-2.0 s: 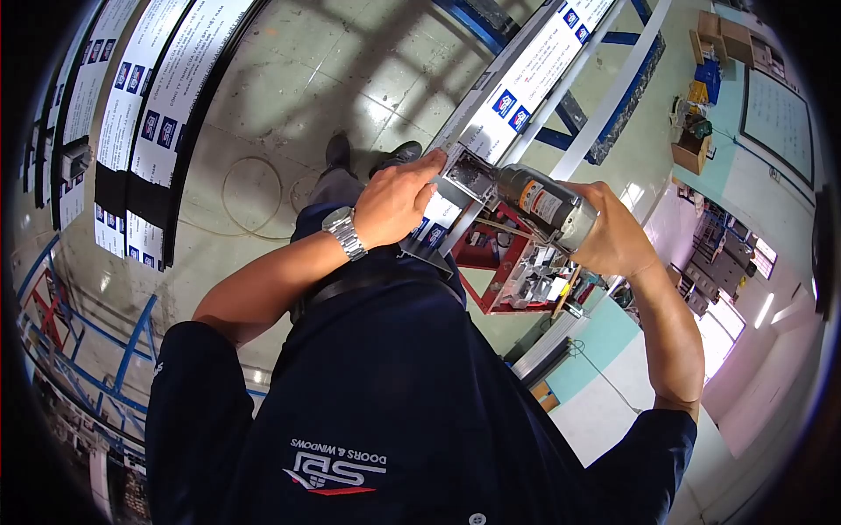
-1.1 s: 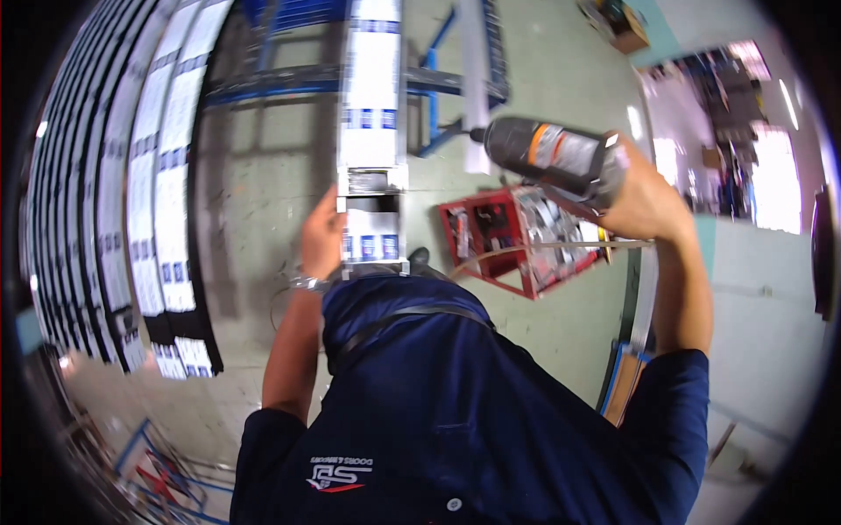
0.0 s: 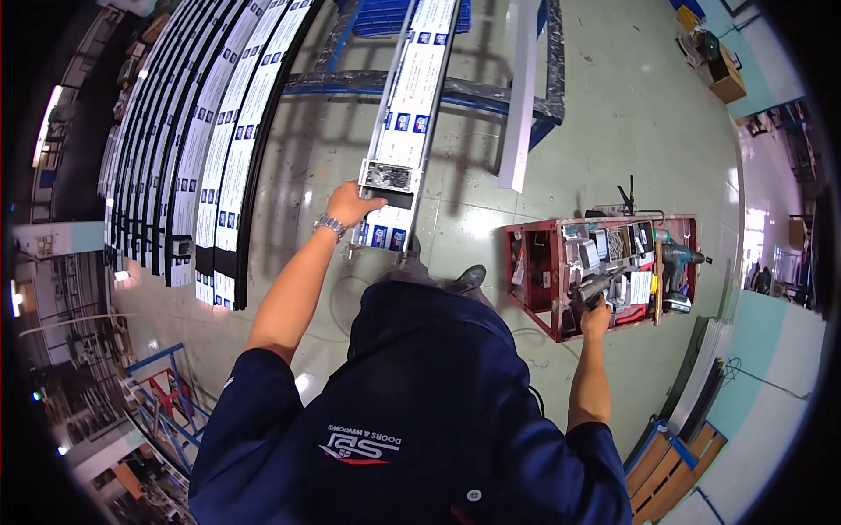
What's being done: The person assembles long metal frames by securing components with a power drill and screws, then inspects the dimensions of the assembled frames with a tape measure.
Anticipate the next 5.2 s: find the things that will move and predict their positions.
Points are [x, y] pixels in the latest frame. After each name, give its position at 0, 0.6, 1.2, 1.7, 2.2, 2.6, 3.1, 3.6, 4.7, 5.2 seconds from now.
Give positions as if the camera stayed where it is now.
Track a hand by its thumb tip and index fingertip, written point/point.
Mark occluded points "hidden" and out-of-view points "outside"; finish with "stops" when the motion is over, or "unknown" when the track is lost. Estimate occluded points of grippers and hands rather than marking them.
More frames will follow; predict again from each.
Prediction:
long aluminium frame with white film and end bracket: [418, 79] [416, 72] [428, 24] [421, 24] outside stops
left hand: [384, 203]/[363, 193] [394, 206]/[374, 188] [399, 221]/[381, 209] [396, 211]/[379, 200] [392, 169]/[378, 141] [394, 146]/[391, 126] [406, 81]/[387, 68] [397, 75]/[391, 70] [411, 133]/[401, 102] [411, 139]/[396, 106]
right hand: [584, 305]/[602, 292] [415, 222]/[437, 216] [406, 227]/[440, 228] [418, 207]/[436, 216] [418, 217]/[431, 221] stops

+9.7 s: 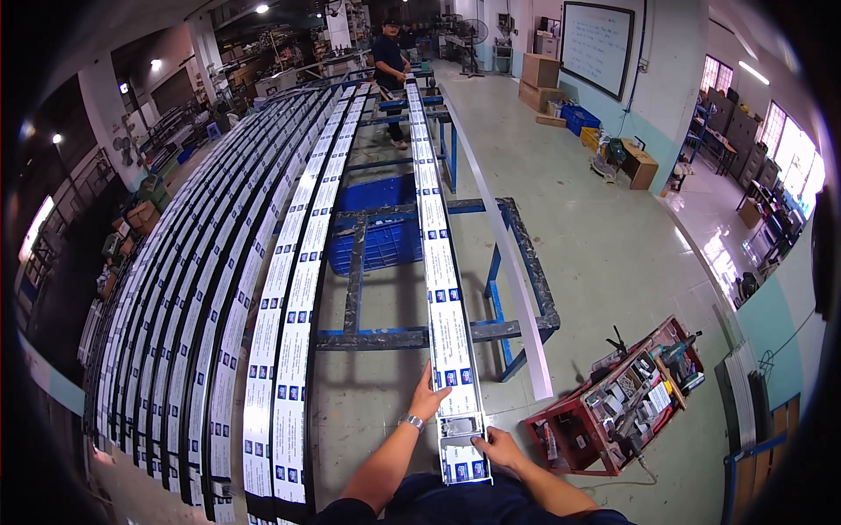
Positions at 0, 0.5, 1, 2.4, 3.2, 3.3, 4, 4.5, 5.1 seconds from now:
long aluminium frame with white film and end bracket: [436, 248] [436, 249] [438, 253] [454, 334] [460, 366] [458, 365] [442, 252] stops
right hand: [473, 440]/[481, 439] [473, 437]/[481, 437] [474, 442]/[483, 443] [479, 433]/[486, 434] [484, 436]/[491, 439] [482, 435]/[489, 438] [496, 415]/[498, 416] [467, 351]/[473, 328] [470, 353]/[474, 330]

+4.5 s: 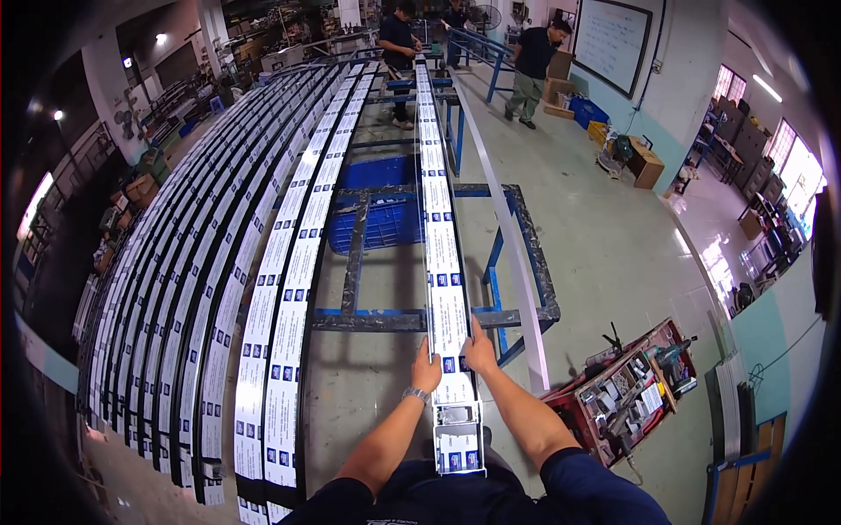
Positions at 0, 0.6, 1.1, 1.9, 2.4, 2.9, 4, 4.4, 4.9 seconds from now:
left hand: [435, 350]/[421, 333] [430, 318]/[422, 308] [431, 318]/[422, 309] [424, 318]/[418, 309] [420, 321]/[414, 310] [443, 337]/[428, 319] [465, 342]/[449, 322] [457, 346]/[441, 325] [446, 347]/[434, 327]
right hand: [464, 338]/[472, 315] [467, 340]/[473, 317] [467, 341]/[473, 317] [463, 342]/[469, 319] [458, 346]/[464, 324] [484, 322]/[488, 312] [533, 328]/[536, 322] [500, 321]/[509, 319] [479, 317]/[487, 321]

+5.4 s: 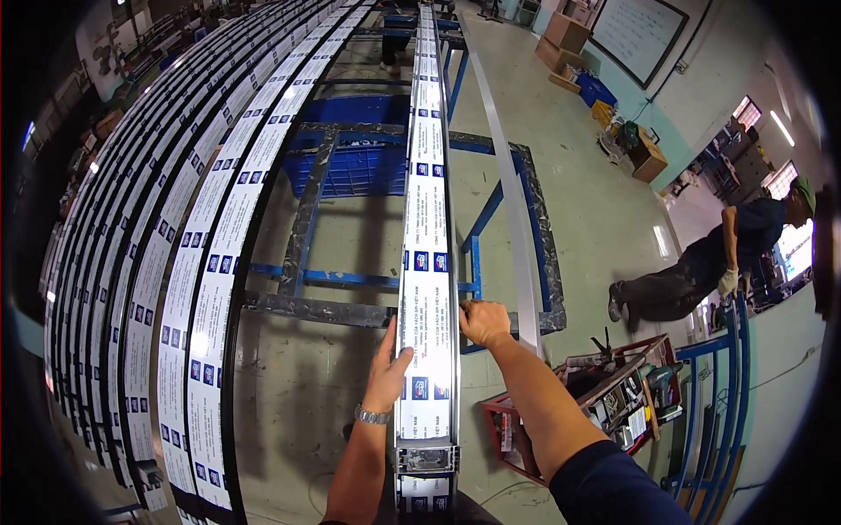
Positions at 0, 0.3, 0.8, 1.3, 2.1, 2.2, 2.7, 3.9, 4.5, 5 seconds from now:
long aluminium frame with white film and end bracket: [427, 199] [427, 198] [428, 191] [435, 192] [439, 200] [439, 200] [439, 200] [439, 200] [418, 334] [420, 331]
left hand: [411, 350]/[396, 319] [407, 352]/[393, 325] [400, 337]/[394, 331] [389, 335]/[385, 318] [347, 486]/[343, 487] [341, 505]/[346, 504] [384, 518]/[380, 474] [395, 514]/[390, 479] [401, 475]/[393, 444] [412, 474]/[396, 451]
right hand: [458, 308]/[467, 314] [456, 309]/[468, 317] [452, 311]/[464, 320] [446, 310]/[457, 317] [443, 314]/[454, 317] [442, 319]/[451, 320] [478, 493]/[475, 489] [465, 499]/[462, 481] [448, 463]/[456, 437] [448, 473]/[457, 447]

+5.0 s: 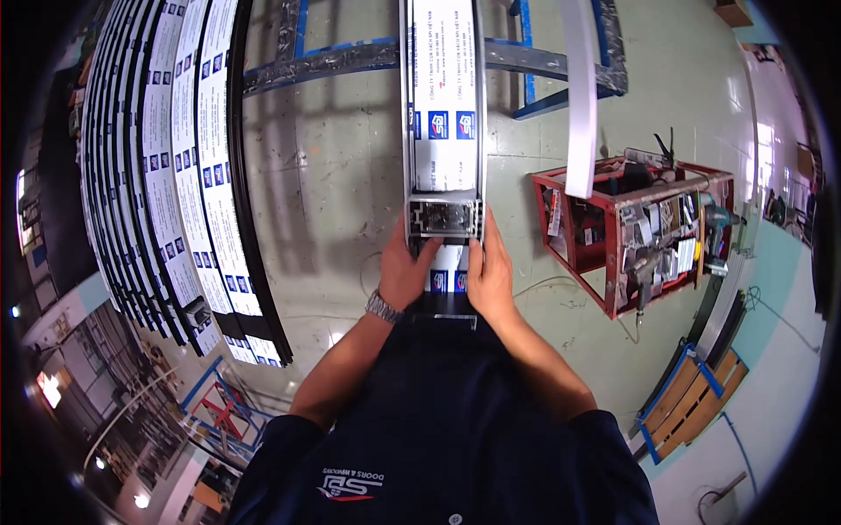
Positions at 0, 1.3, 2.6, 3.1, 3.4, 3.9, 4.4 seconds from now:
long aluminium frame with white film and end bracket: [444, 66] outside outside outside outside outside outside
left hand: [436, 241]/[420, 212] [448, 215]/[424, 179] [426, 181]/[417, 158] [436, 186]/[424, 163] [414, 186]/[404, 165] [398, 163]/[379, 139] [379, 288]/[375, 290]
right hand: [476, 244]/[488, 210] [496, 255]/[509, 239] [515, 356]/[509, 353] [515, 349]/[512, 346] [517, 352]/[512, 349] [515, 371]/[500, 370] [559, 381]/[554, 379]

